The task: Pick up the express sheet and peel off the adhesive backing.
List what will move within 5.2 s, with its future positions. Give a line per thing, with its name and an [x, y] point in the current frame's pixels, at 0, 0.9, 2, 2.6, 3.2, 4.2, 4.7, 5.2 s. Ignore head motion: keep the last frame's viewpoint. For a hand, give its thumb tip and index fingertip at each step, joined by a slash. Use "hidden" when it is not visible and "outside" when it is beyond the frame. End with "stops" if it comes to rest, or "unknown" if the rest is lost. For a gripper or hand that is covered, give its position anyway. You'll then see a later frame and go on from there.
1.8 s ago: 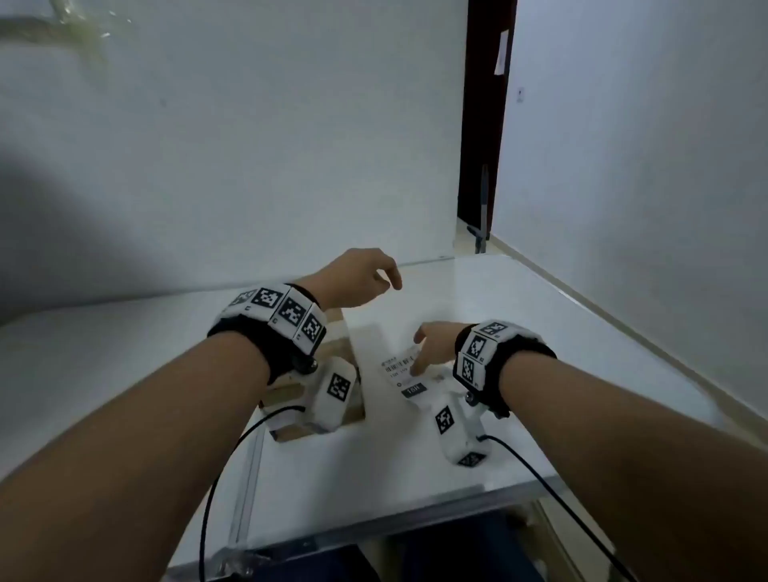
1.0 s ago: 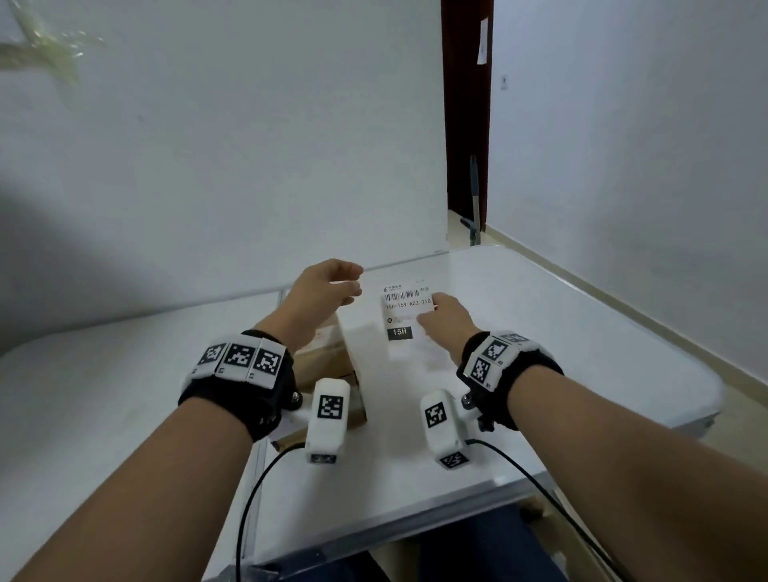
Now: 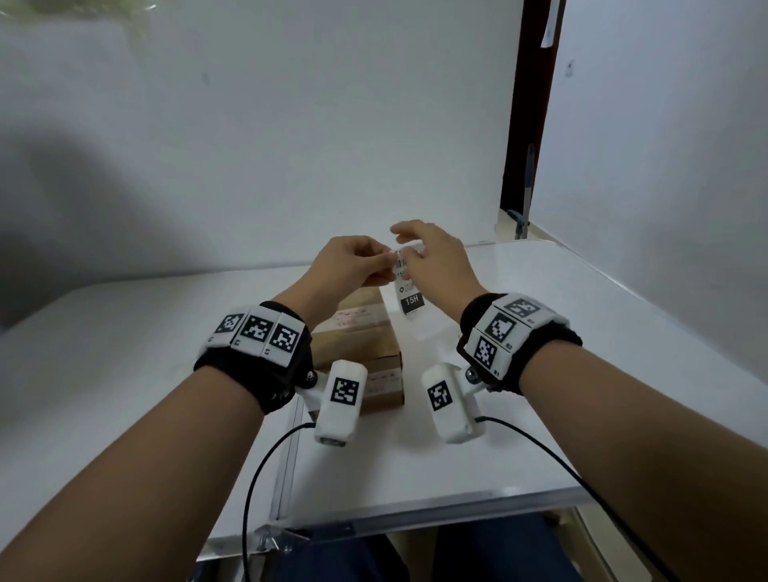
white printed express label: [410, 292] [412, 299] [404, 301] [405, 300] [413, 291] [415, 295] [427, 298] [425, 277]
left hand: [394, 254]/[391, 260] [387, 262]/[395, 269] [391, 257]/[393, 268] [393, 265]/[394, 271] [389, 265]/[391, 271] [396, 266]/[390, 269] [392, 270]/[391, 271] [405, 235]/[399, 255]
right hand: [409, 248]/[393, 228] [406, 252]/[387, 241] [405, 258]/[399, 259] [405, 259]/[398, 261] [425, 261]/[418, 264] [420, 225]/[410, 263] [422, 260]/[424, 272] [427, 255]/[424, 262]

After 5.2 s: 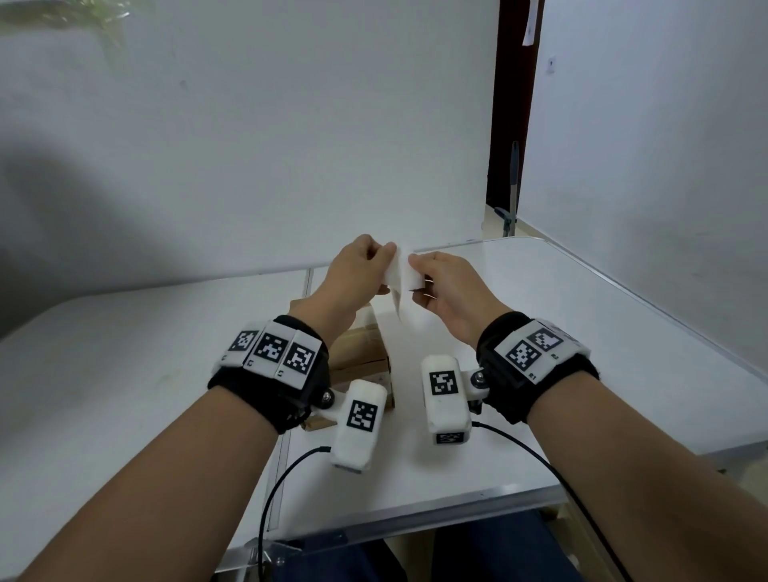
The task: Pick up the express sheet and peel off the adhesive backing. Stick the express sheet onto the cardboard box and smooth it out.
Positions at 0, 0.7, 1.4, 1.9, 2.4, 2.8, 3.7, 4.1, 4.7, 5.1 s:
white printed express label: [410, 280] [396, 269] [357, 266] [356, 258] [352, 256] [373, 245] [352, 263] [364, 281] [355, 301] [339, 317]
white label backing paper: [394, 271] [371, 263] [289, 271] [245, 313] hidden hidden hidden hidden hidden hidden
left hand: [389, 238]/[383, 258] [360, 234]/[357, 247] [255, 263]/[251, 272] [235, 299]/[233, 294] [286, 221]/[284, 214] [361, 257]/[356, 244] [332, 275]/[329, 270] [347, 299]/[353, 266] [355, 328]/[358, 317] [332, 344]/[342, 335]
right hand: [411, 257]/[409, 264] [404, 252]/[421, 268] [387, 264]/[392, 259] [386, 256]/[396, 250] [383, 254]/[388, 250] [402, 246]/[405, 245] [391, 265]/[359, 246] [379, 271]/[370, 254] [369, 289]/[359, 282] [352, 304]/[341, 292]

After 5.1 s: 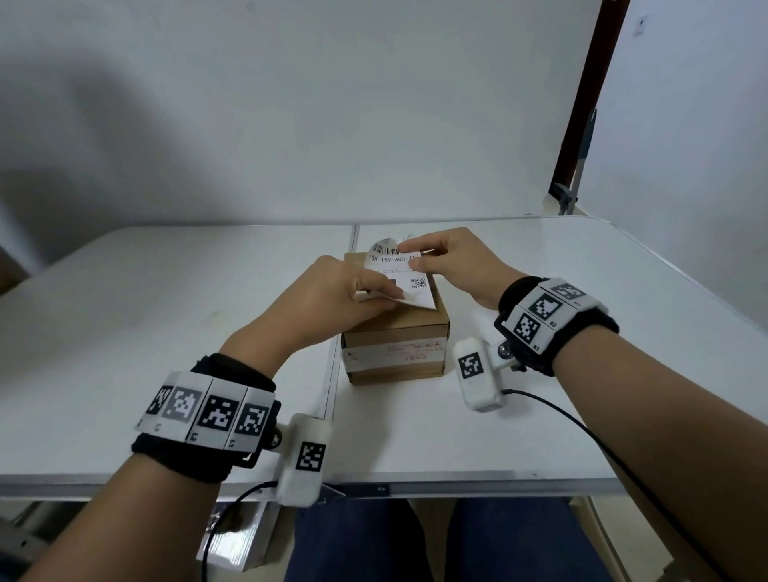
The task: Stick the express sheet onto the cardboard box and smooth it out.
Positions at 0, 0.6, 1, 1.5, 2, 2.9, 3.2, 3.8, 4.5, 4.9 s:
left hand: [394, 301]/[404, 293] [392, 305]/[403, 297] [393, 307]/[404, 301] [398, 264]/[408, 287] [395, 292]/[406, 285] [389, 300]/[387, 254] [390, 301]/[381, 252] [392, 298]/[380, 251] [381, 295]/[374, 261] [379, 297]/[376, 260]
right hand: [412, 263]/[400, 250] [413, 268]/[399, 254] [411, 270]/[399, 256] [409, 274]/[397, 257] [418, 260]/[407, 256] [412, 279]/[389, 274] [406, 264]/[390, 260] [415, 257]/[400, 256] [440, 255]/[439, 273] [396, 279]/[381, 272]

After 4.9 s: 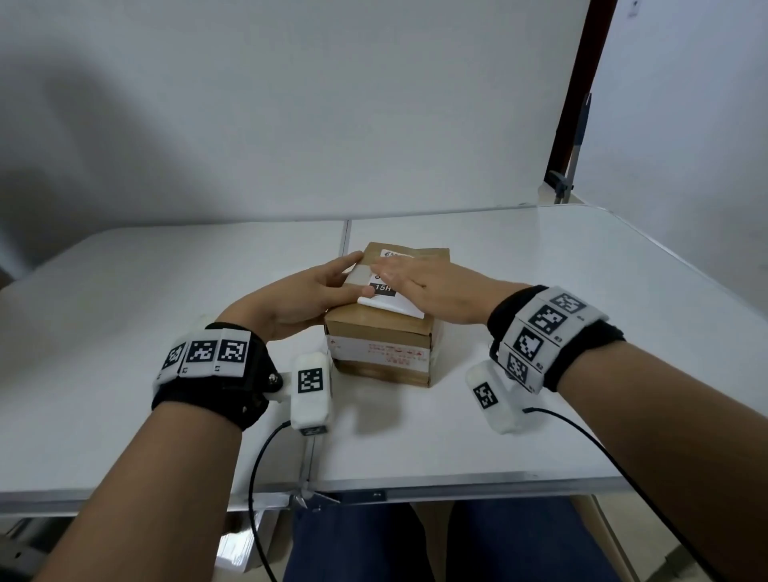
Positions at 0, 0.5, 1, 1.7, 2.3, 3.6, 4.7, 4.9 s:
white printed express label: [394, 284] [397, 289] [399, 286] [407, 265] [408, 266] [406, 259] stops
brown taped cardboard box: [385, 319] [387, 319] [387, 317] [401, 295] [402, 300] [404, 295] [394, 289] [397, 290]
left hand: [371, 295]/[367, 256] [372, 291]/[377, 255] [372, 288]/[370, 254] [388, 267]/[373, 240] [386, 270]/[373, 243] [390, 260]/[392, 245] [376, 246]/[388, 247] [378, 249]/[388, 245]
right hand: [388, 275]/[373, 269] [386, 264]/[370, 255] [430, 267]/[415, 252] [432, 255]/[409, 253] [439, 291]/[420, 277] [470, 312]/[423, 268] [371, 337]/[373, 259] [373, 334]/[373, 264]

